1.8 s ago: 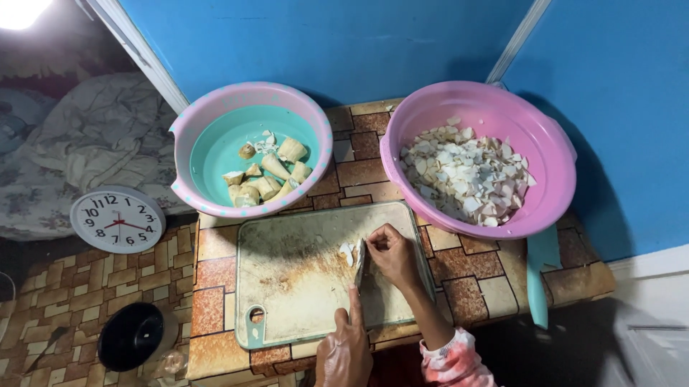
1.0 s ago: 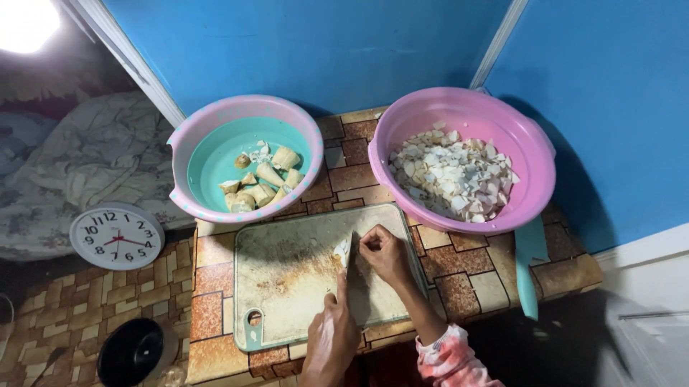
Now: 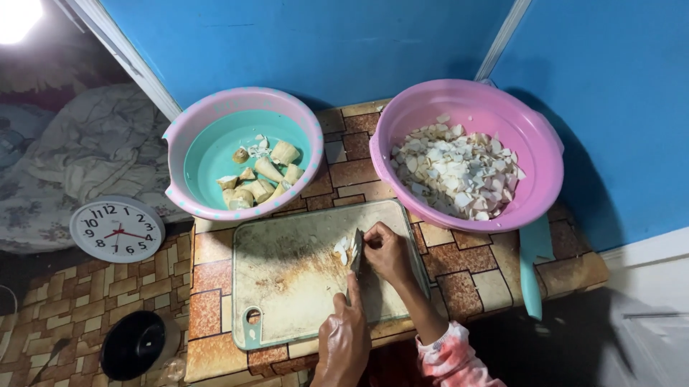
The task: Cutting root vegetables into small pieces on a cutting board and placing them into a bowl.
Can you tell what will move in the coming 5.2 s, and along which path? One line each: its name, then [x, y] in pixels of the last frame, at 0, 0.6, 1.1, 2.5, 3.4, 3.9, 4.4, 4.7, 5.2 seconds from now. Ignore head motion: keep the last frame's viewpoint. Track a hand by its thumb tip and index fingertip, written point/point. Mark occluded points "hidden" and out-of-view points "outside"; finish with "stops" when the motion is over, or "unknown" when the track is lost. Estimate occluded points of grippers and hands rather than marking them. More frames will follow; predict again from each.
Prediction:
left hand: [351, 321]/[348, 275] [345, 326]/[339, 273] [351, 335]/[345, 285] [357, 331]/[345, 286] [345, 330]/[334, 279] [348, 332]/[344, 283] [345, 319]/[346, 270] [344, 328]/[337, 275] [348, 333]/[343, 282]

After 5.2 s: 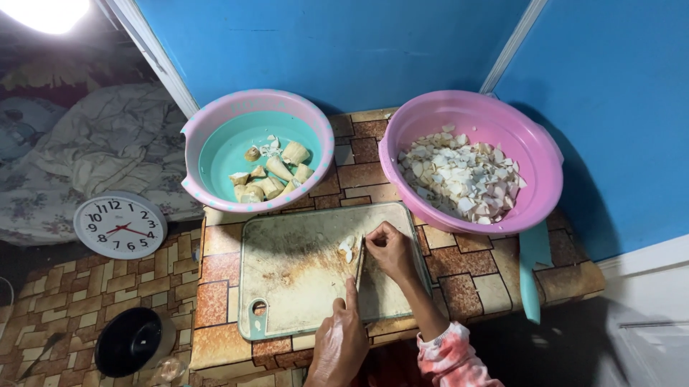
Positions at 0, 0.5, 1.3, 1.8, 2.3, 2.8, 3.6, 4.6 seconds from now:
long kitchen knife: [358, 271] [359, 260] [339, 282] [334, 293] [309, 272] [306, 268] stops
bunch of thin white root slices: [348, 249] [348, 249] [347, 256] [347, 251] [346, 253] [347, 254] [462, 173] hidden
left hand: [352, 326]/[348, 276] [351, 320]/[350, 268] [334, 315]/[337, 284] [319, 365]/[325, 306] [305, 295]/[305, 266] [303, 292]/[300, 264] stops
right hand: [366, 240]/[372, 242] [368, 241]/[373, 242] [366, 278]/[342, 283] [378, 246]/[357, 241] [340, 270]/[338, 236] [350, 263]/[345, 256] [459, 168]/[459, 164] [360, 263]/[351, 250]

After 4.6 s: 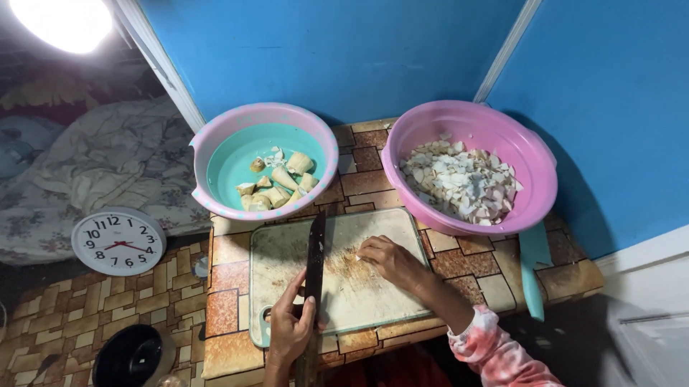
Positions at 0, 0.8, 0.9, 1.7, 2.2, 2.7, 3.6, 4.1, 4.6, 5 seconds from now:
long slender peeled root: [293, 199] [293, 199] [293, 199] [293, 199] [293, 199] [293, 199] [293, 199] [288, 203] [288, 198] [312, 183]
right hand: [366, 265]/[357, 252] [364, 263]/[359, 261] [365, 263]/[359, 262] [359, 267]/[360, 270] [362, 272]/[359, 272] [444, 180]/[453, 156] [343, 145]/[340, 132] [296, 202]/[288, 191] [297, 200]/[290, 192] [328, 189]/[322, 176]

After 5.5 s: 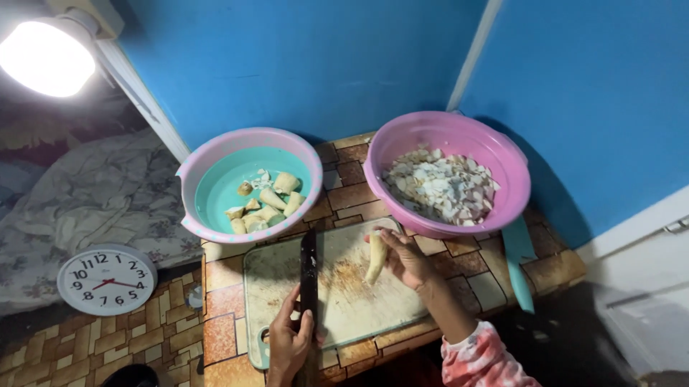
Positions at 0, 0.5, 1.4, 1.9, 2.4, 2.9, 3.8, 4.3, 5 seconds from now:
long kitchen knife: [309, 282] [307, 285] [333, 284] [345, 291] [346, 291] [345, 280] [347, 274] [347, 277] [346, 285]
long slender peeled root: [376, 257] [364, 259] [357, 255] stops
left hand: [308, 310]/[301, 283] [319, 314]/[302, 286] [331, 330]/[334, 314] [341, 333]/[337, 320] [345, 331]/[339, 322] [345, 326]/[336, 299] [345, 319]/[340, 293] [357, 327]/[342, 302] [341, 332]/[342, 320]
right hand: [384, 234]/[374, 229] [362, 264]/[355, 244] [356, 258]/[357, 246] [351, 259]/[358, 249] [348, 260]/[354, 251] [353, 262]/[355, 252] [354, 262]/[358, 253] [352, 263]/[357, 255] [346, 262]/[356, 256]

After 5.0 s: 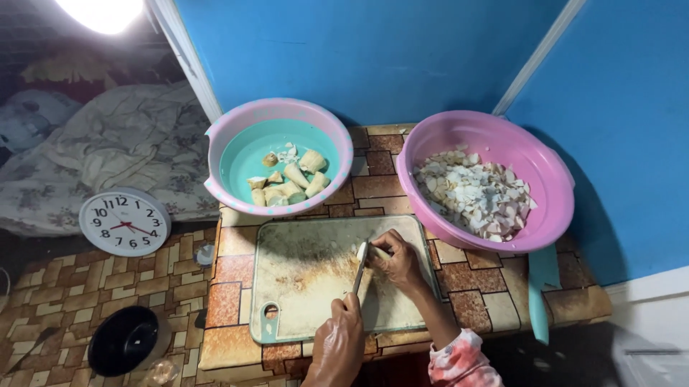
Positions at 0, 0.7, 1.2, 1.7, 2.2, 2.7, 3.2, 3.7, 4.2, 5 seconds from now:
long kitchen knife: [358, 276] [363, 258] [360, 249] [361, 278] [358, 269] [361, 280] [360, 264] [362, 249] [361, 268] [358, 266]
left hand: [346, 322]/[349, 310] [354, 303]/[352, 275] [349, 295]/[356, 272] [358, 328]/[354, 309] [364, 324]/[349, 294] [351, 327]/[354, 311] [353, 311]/[355, 302] [361, 298]/[351, 263] [352, 317]/[355, 298] [350, 314]/[353, 301]

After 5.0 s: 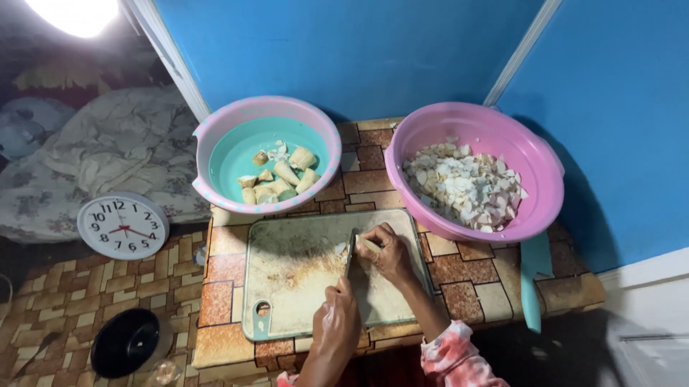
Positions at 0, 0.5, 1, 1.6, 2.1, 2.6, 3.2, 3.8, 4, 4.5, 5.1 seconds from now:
long kitchen knife: [349, 261] [353, 273] [353, 258] [350, 247] [353, 270] [351, 256] [353, 273] [353, 270] [353, 273] [353, 274] [356, 259]
left hand: [342, 309]/[344, 296] [345, 319]/[342, 299] [348, 302]/[343, 283] [344, 291]/[344, 266] [348, 319]/[343, 291] [344, 301]/[343, 287] [344, 323]/[342, 301] [343, 316]/[347, 305] [343, 318]/[347, 308] [344, 319]/[350, 310] [356, 299]/[352, 294]

